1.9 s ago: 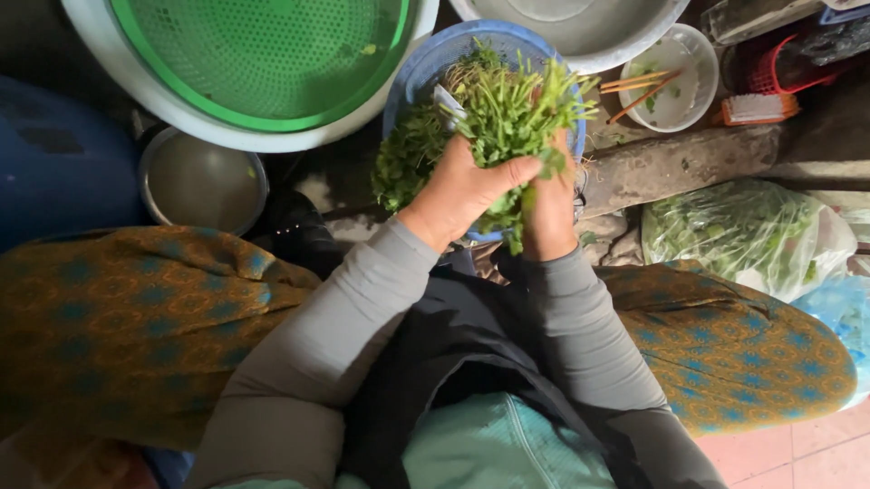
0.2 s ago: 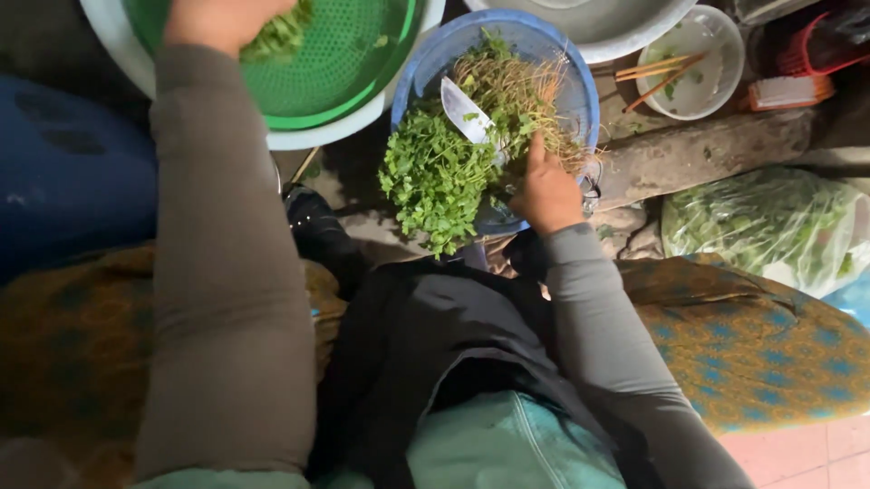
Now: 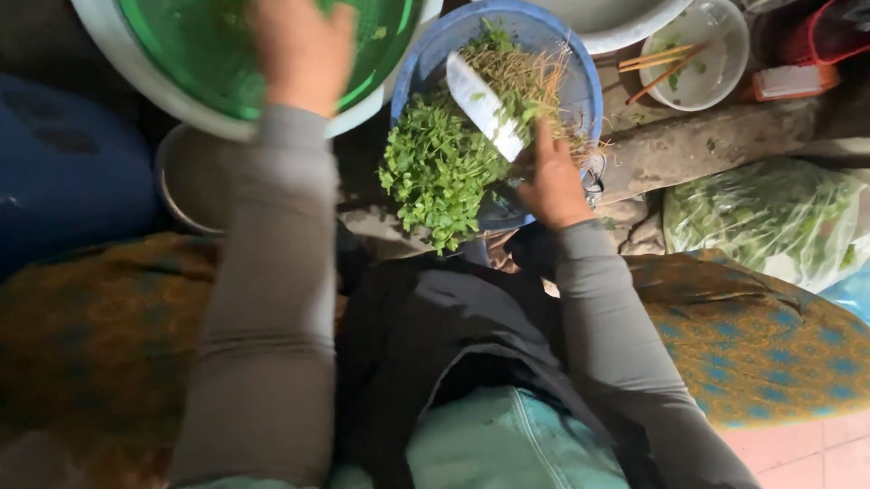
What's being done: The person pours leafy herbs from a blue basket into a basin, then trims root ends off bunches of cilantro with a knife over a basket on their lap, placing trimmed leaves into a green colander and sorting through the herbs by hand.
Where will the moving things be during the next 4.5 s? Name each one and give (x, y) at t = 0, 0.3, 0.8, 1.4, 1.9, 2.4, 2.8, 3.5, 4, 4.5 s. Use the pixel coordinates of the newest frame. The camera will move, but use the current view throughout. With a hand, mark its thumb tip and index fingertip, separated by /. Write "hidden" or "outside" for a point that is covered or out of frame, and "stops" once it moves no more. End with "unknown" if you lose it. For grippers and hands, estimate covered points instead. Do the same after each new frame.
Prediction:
kitchen knife with dark handle: (508, 141) (563, 116) (585, 107) (570, 108) (546, 123) (524, 135) (509, 144) (485, 124) (457, 100) (457, 100)
bunch of cilantro: (438, 170) (450, 149) (447, 140) (443, 139) (441, 144) (438, 148) (437, 150) (515, 137) (512, 148) (517, 150)
left hand: (376, 21)/(360, 4) (515, 153)/(500, 128) (493, 133)/(496, 111) (499, 146)/(484, 116) (484, 143)/(475, 129) (472, 138)/(470, 132) (483, 138)/(485, 135) (517, 86)/(528, 87) (486, 75)/(486, 69) (454, 49)/(488, 41)
right hand: (530, 182)/(548, 114) (556, 160)/(568, 98) (574, 155)/(594, 88) (577, 153)/(589, 121) (560, 194)/(561, 187) (556, 197)/(556, 188) (536, 177)/(538, 170) (534, 153)/(568, 80) (528, 181)/(538, 150) (521, 177)/(525, 147)

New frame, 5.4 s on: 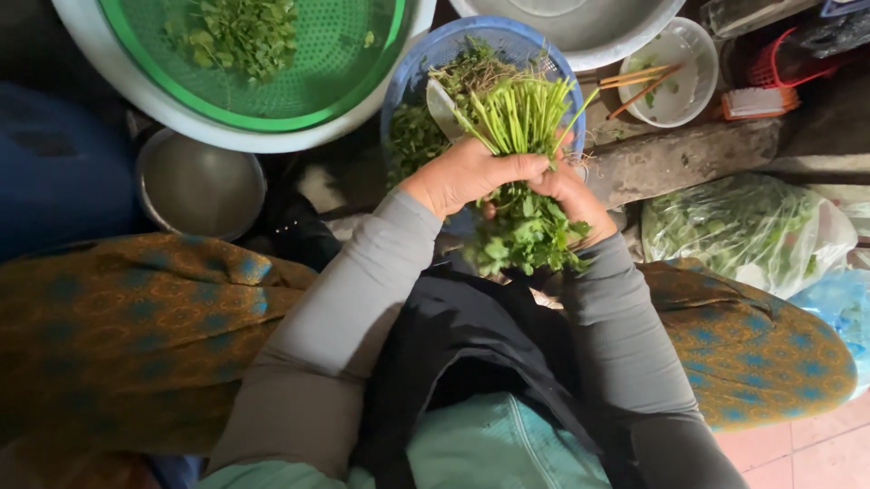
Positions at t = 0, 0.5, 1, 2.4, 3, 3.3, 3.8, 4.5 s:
kitchen knife with dark handle: (446, 114) (446, 114) (485, 169) (550, 122) (544, 128) (539, 129) (526, 143) (505, 156)
bunch of cilantro: (523, 177) (452, 130) (284, 37) (253, 44) stops
bunch of cilantro: hidden hidden (429, 169) (440, 150) (436, 147) (436, 148) (430, 149) (429, 153)
left hand: (541, 164)/(559, 143) (482, 88)/(490, 82) outside/(234, 2) (497, 163)/(480, 126) (498, 169)/(477, 126) (492, 169)/(477, 120) (474, 149)/(467, 124) (460, 134)/(462, 127)
right hand: (530, 176)/(523, 144) (519, 156)/(532, 138) (501, 196)/(522, 161) (573, 166)/(573, 148) (570, 173)/(570, 155) (567, 176)/(568, 159) (562, 192)/(560, 177) (539, 199)/(540, 190)

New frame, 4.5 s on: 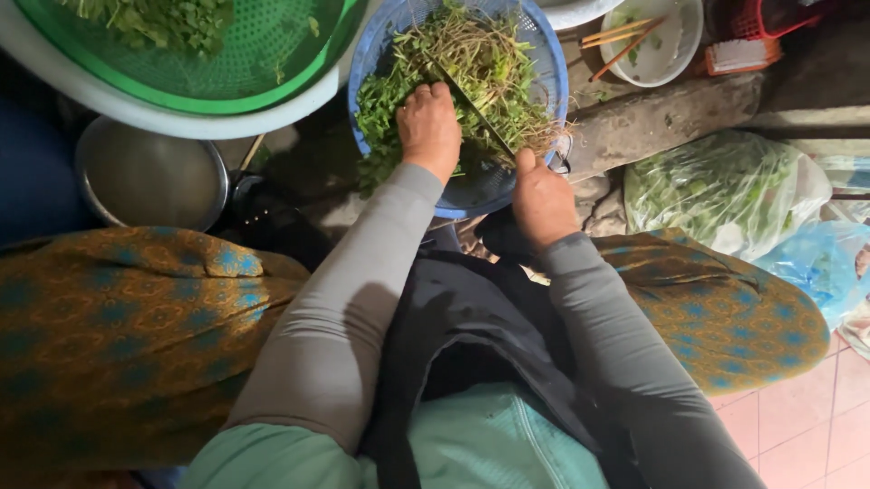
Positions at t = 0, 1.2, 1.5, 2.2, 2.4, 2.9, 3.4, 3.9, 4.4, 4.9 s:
kitchen knife with dark handle: (489, 130) (508, 159) (515, 162) (551, 179) stops
bunch of cilantro: (408, 128) (448, 104) (504, 125) (509, 119) (500, 121) (525, 107) (572, 99) (602, 97) (593, 94) (610, 97)
left hand: (440, 107)/(441, 99) (449, 67)/(464, 44) (503, 80)/(516, 59) (469, 45)/(480, 39) (474, 45)/(484, 39) (491, 61)/(499, 26) (552, 134)/(558, 102) (513, 97)/(514, 88) (561, 123)/(550, 120) (498, 113)/(500, 85)
right hand: (525, 174)/(526, 166) (526, 150)/(533, 143) (542, 153)/(541, 68) (530, 156)/(530, 130) (521, 152)/(526, 118) (536, 149)/(542, 124) (543, 139)/(556, 104) (573, 121)/(587, 94) (565, 125)/(585, 93) (574, 129)/(589, 98)

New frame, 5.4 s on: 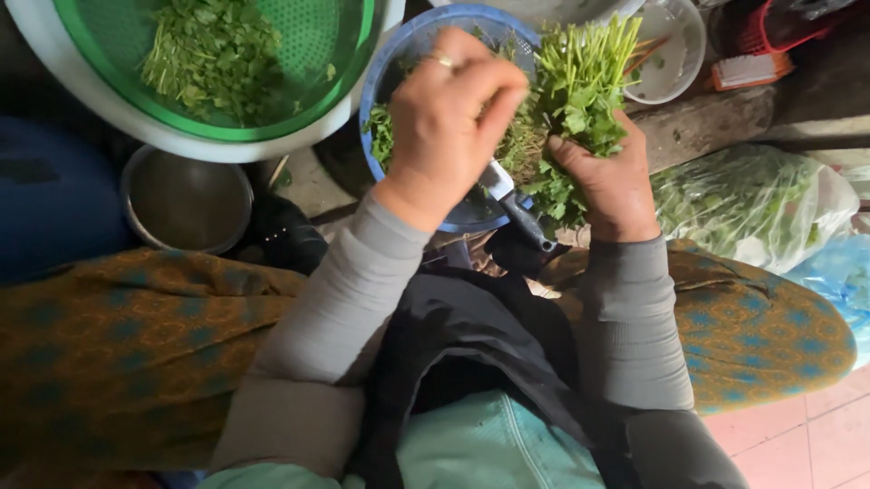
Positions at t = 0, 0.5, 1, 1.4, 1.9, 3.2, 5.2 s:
kitchen knife with dark handle: (495, 178) (495, 178) (495, 178) (495, 178) (495, 178) (495, 178) (467, 166)
bunch of cilantro: (582, 109) (585, 104) (553, 100) (558, 100) (548, 119) (506, 129) hidden
left hand: (526, 92)/(520, 88) (518, 101)/(500, 95) (526, 104)/(527, 84) (535, 110)/(539, 89) (564, 154)/(554, 107) (503, 144)/(515, 95) unknown
right hand: (550, 140)/(560, 106) (553, 134)/(567, 101) (590, 100)/(568, 88) (607, 106)/(584, 84) (562, 148)/(549, 120) (570, 133)/(571, 130) (499, 218)/(521, 145)

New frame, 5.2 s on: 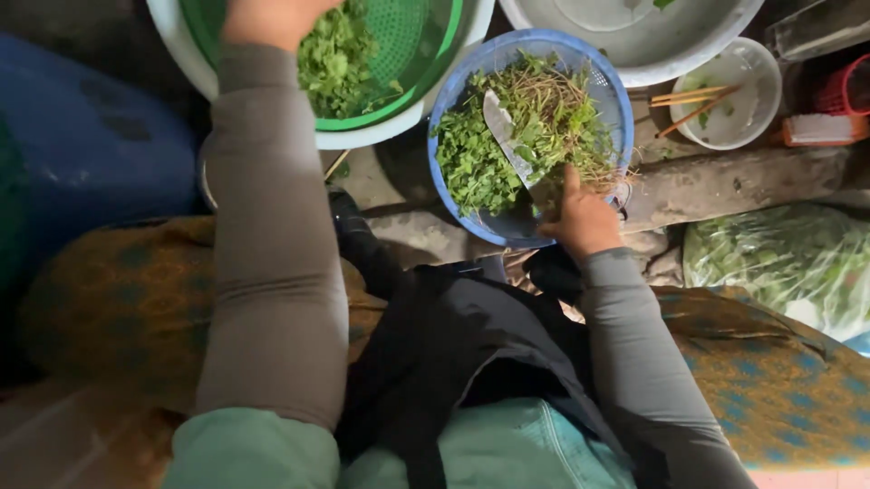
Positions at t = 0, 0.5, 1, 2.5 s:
kitchen knife with dark handle: (523, 171) (560, 148) (574, 145) (550, 144)
bunch of cilantro: (476, 160) (498, 155) (508, 150) (507, 149)
right hand: (540, 229)/(574, 160) (584, 192)/(583, 162) (587, 198)/(591, 178) (578, 195)/(564, 137)

